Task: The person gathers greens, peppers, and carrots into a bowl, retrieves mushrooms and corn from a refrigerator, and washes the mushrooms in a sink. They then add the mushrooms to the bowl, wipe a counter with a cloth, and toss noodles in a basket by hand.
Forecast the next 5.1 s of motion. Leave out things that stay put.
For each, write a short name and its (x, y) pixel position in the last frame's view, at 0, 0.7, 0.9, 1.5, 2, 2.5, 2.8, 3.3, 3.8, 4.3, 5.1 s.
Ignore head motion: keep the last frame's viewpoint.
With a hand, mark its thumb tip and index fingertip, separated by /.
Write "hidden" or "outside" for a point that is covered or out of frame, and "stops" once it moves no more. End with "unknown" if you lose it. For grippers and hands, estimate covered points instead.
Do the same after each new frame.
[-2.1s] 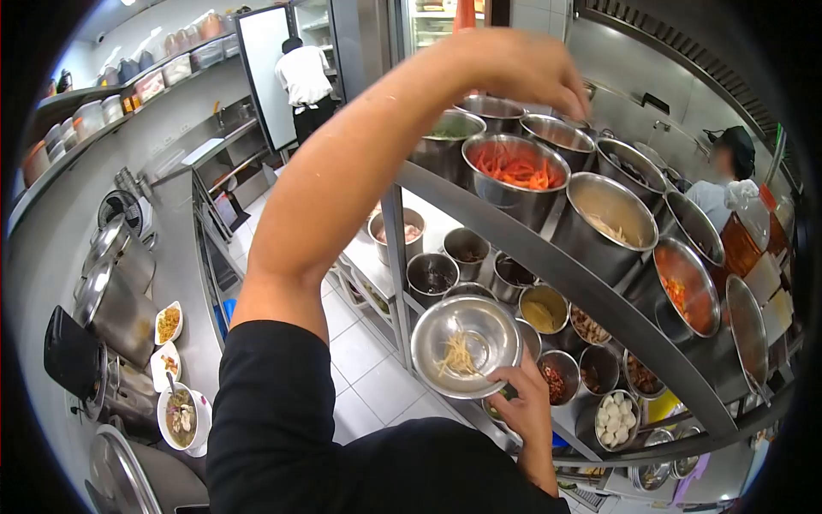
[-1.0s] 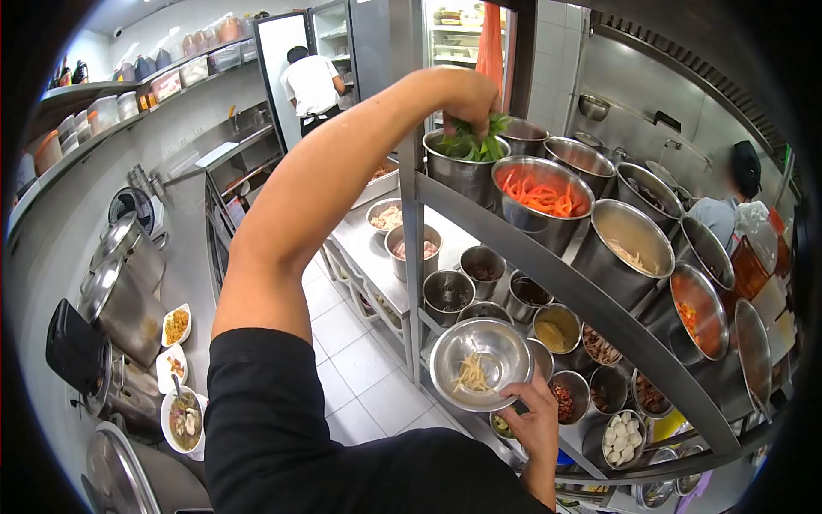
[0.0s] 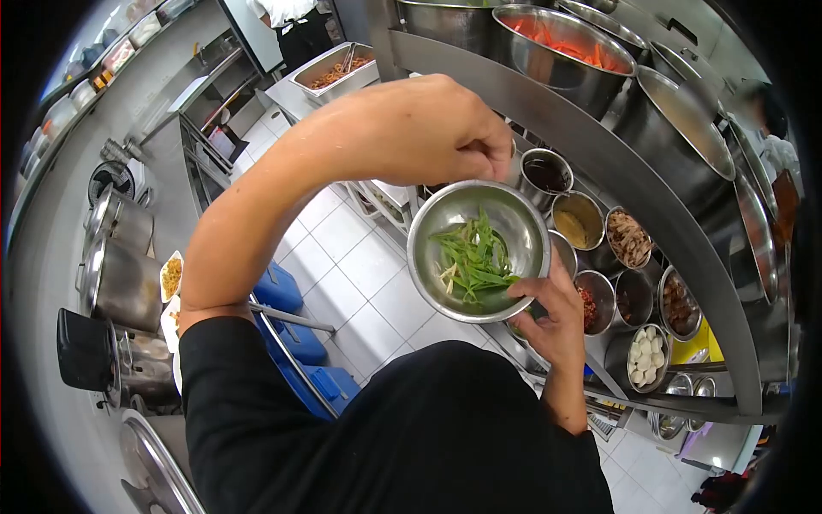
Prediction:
steel mixing bowl: (478, 251) (517, 269) (535, 273) (546, 266) (549, 266) (534, 265) (485, 261) (434, 256) (438, 256) (433, 257) (242, 177)
handful of sliced greens: (475, 258) (513, 280) (527, 283) (540, 276) (541, 278) (526, 275) (482, 272) (436, 269) (437, 271) (429, 268) (243, 184)
red and orange pepper pieces: hidden hidden hidden (610, 27) (611, 27) outside (447, 34) (427, 254) (431, 253) (427, 259) (242, 181)
left hand: (483, 175)/(489, 168) (618, 38)/(615, 31) (604, 62)/(604, 60) (602, 45)/(605, 48) (608, 34)/(610, 36) outside (442, 53)/(443, 49) (417, 208)/(441, 207) (436, 221)/(453, 209) (354, 268)/(356, 257) (214, 203)/(220, 198)
right hand: (507, 315)/(517, 292) (537, 329)/(549, 308) (548, 331)/(563, 310) (554, 323)/(571, 303) (554, 324)/(570, 305) (544, 320)/(559, 301) (510, 313)/(520, 292) (458, 309)/(466, 291) (463, 311)/(469, 295) (467, 310)/(468, 288) (264, 194)/(258, 181)

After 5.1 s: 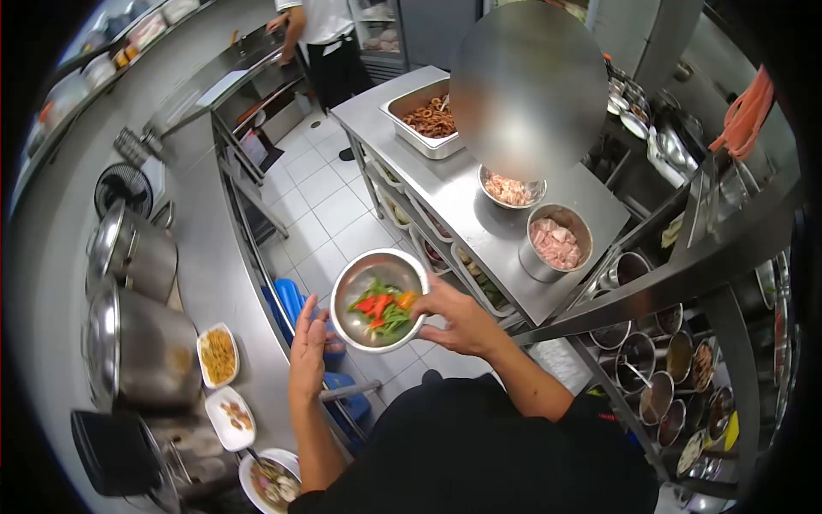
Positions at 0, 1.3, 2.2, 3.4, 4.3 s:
steel mixing bowl: (379, 299) (287, 129) (234, 120) (245, 122) (364, 27)
handful of sliced greens: (383, 312) (286, 137) (237, 123) (249, 122) (361, 28)
red and orange pepper pieces: (380, 306) (283, 134) (233, 125) (245, 123) (361, 27)
rectangular steel pan of brown food: (430, 120) (432, 107) (253, 83) (202, 85) (202, 85)
left hand: (321, 322)/(318, 301) (273, 132)/(278, 129) (223, 133)/(222, 133) (231, 129)/(229, 133) (351, 25)/(357, 24)
right hand: (420, 334)/(416, 317) (456, 112)/(479, 105) (289, 70)/(292, 66) (326, 97)/(327, 95) (385, 23)/(395, 19)

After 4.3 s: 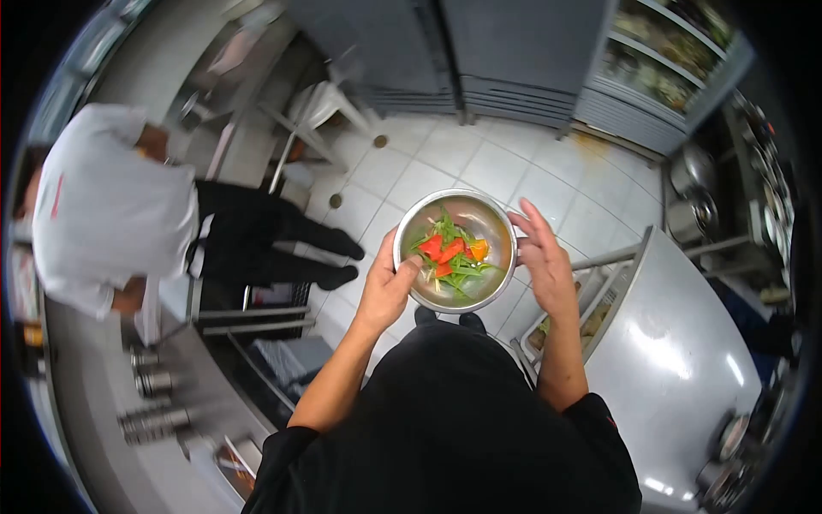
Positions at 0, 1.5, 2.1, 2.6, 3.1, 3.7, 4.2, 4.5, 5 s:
steel mixing bowl: (455, 251) (691, 383) (685, 387) (681, 391) (686, 382) (644, 134) (663, 123) (671, 118) (656, 134)
handful of sliced greens: (450, 257) hidden (681, 386) (678, 391) (683, 381) (634, 131) (657, 121) (667, 117) (653, 133)
red and orange pepper pieces: (447, 252) hidden (684, 383) (683, 388) (687, 376) (641, 128) (662, 120) (671, 116) (655, 132)
glass refrigerator door: (661, 54) (661, 54) (661, 54) (661, 13) (662, 9) (672, 33) (751, 119) (747, 124) (705, 124)
left hand: (418, 258)/(416, 225) outside unknown
right hand: (521, 242)/(526, 201) (679, 373)/(681, 390) (673, 370)/(667, 387) (671, 375)/(666, 390) (671, 370)/(667, 385) (630, 151)/(639, 148) (642, 112)/(651, 113) (668, 131)/(674, 131) (653, 144)/(659, 143)

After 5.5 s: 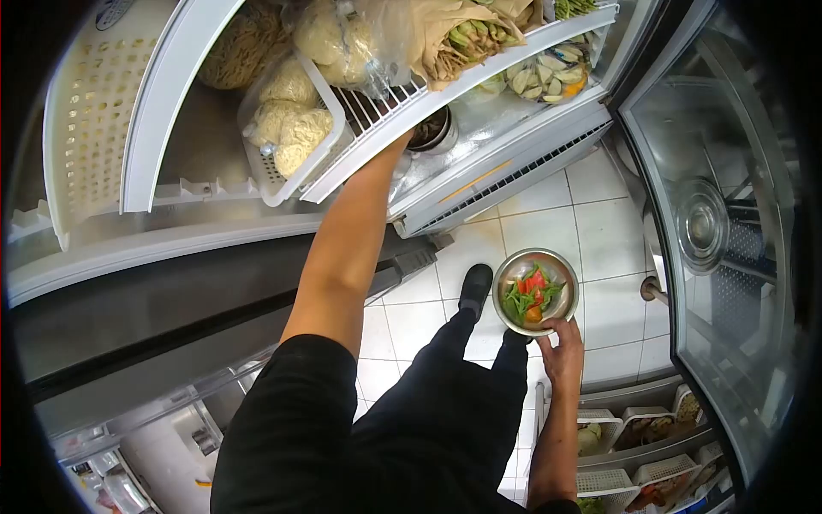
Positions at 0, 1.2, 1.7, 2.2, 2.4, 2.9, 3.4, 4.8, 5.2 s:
steel mixing bowl: (536, 292) (554, 305) (545, 294) (542, 292) (545, 293) (548, 296) (543, 296) (505, 267) (510, 271)
handful of sliced greens: (528, 298) (544, 310) (536, 298) (534, 296) (536, 298) (540, 301) (534, 301) (487, 284) (492, 279)
red and orange pepper pieces: (533, 287) (552, 300) (541, 289) (539, 288) (541, 287) (544, 292) (540, 290) (504, 252) (512, 255)
handful of carrot slices: hidden hidden hidden hidden hidden hidden (372, 161) (509, 271) (515, 271)
left hand: (420, 112)/(409, 96) (351, 129)/(339, 121) (384, 135)/(377, 128) (370, 132)/(373, 130) (381, 148)/(371, 136) (383, 161)/(372, 149) (361, 148)/(352, 136) (484, 249)/(486, 241) (379, 179)/(377, 166)
right hand: (538, 337)/(548, 324) (553, 345)/(562, 336) (549, 335)/(556, 326) (545, 335)/(554, 323) (548, 335)/(557, 324) (551, 338)/(560, 327) (547, 340)/(555, 327) (515, 316)/(524, 299) (520, 317)/(528, 302)

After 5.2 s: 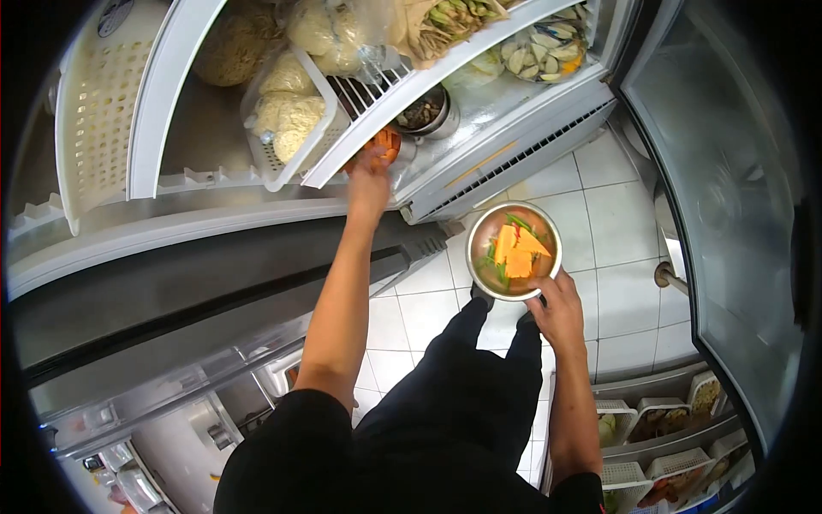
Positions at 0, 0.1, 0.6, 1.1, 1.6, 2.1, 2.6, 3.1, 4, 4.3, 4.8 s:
steel mixing bowl: (514, 251) (521, 256) (547, 276) (553, 272) (560, 273) (551, 264) (548, 256) (514, 216) (497, 198) (501, 205) (572, 282)
handful of sliced greens: (496, 260) (503, 267) (530, 286) (534, 282) (541, 283) (532, 273) (529, 264) (497, 227) (487, 224) (487, 224) hidden
handful of carrot slices: (519, 251) (524, 256) (550, 276) (556, 272) (561, 275) (554, 265) (551, 256) (518, 217) (502, 202) (503, 207) (572, 282)
steel cup of dark sliced mushrooms: (425, 111) (425, 111) (426, 110) (439, 107) (481, 98) (481, 101) (481, 101) (481, 101) (481, 101) (481, 101) (489, 101)
handful of pale button mushrooms: hidden hidden hidden hidden hidden hidden hidden (427, 122) (502, 188) (509, 200) (581, 281)
left hand: (381, 164)/(379, 152) (366, 142)/(361, 130) (384, 102)/(393, 108) (409, 111)/(410, 107) (478, 121)/(445, 112) (434, 110)/(416, 88) (423, 103)/(421, 101) (433, 112)/(436, 107) (479, 202)/(495, 167) (431, 118)/(414, 111) (491, 134)/(485, 131)
right hand: (526, 298)/(533, 282) (533, 304)/(540, 288) (551, 321)/(562, 306) (557, 319)/(568, 303) (561, 321)/(571, 306) (555, 310)/(566, 294) (553, 303)/(563, 286) (527, 259)/(535, 244) (512, 249)/(517, 226) (517, 255)/(522, 235) (566, 345)/(581, 324)

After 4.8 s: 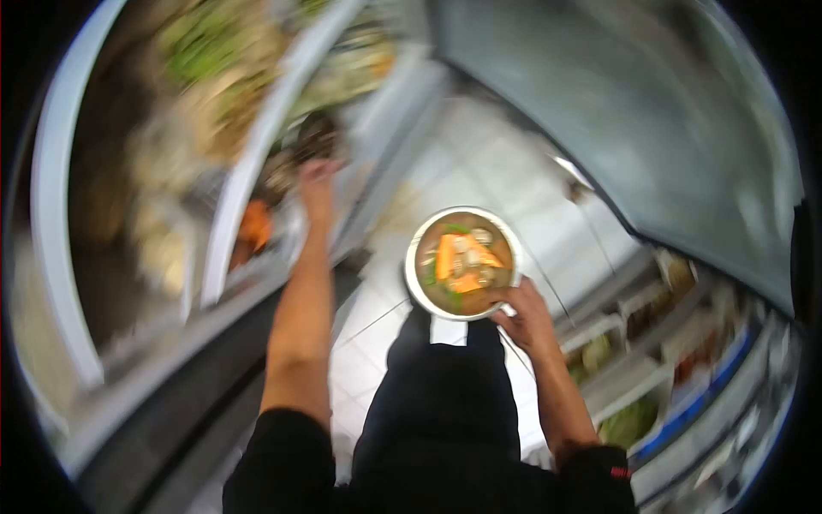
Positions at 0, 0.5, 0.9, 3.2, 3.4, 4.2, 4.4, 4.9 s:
steel mixing bowl: (462, 262) (718, 448) (686, 504) hidden hidden hidden hidden hidden
handful of carrot slices: (462, 262) (717, 448) hidden hidden hidden hidden hidden hidden
steel cup of dark sliced mushrooms: (317, 139) (400, 236) (384, 387) outside outside outside outside outside
handful of pale button mushrooms: (470, 257) (715, 454) hidden hidden hidden hidden hidden hidden
left hand: (333, 166)/(327, 165) (385, 265)/(372, 263) (380, 402)/(364, 392) outside outside outside outside (385, 510)/(392, 506)
right hand: (488, 316)/(490, 294) (682, 473)/(689, 472) (711, 468)/(718, 460) outside (364, 492)/(353, 480) outside outside outside

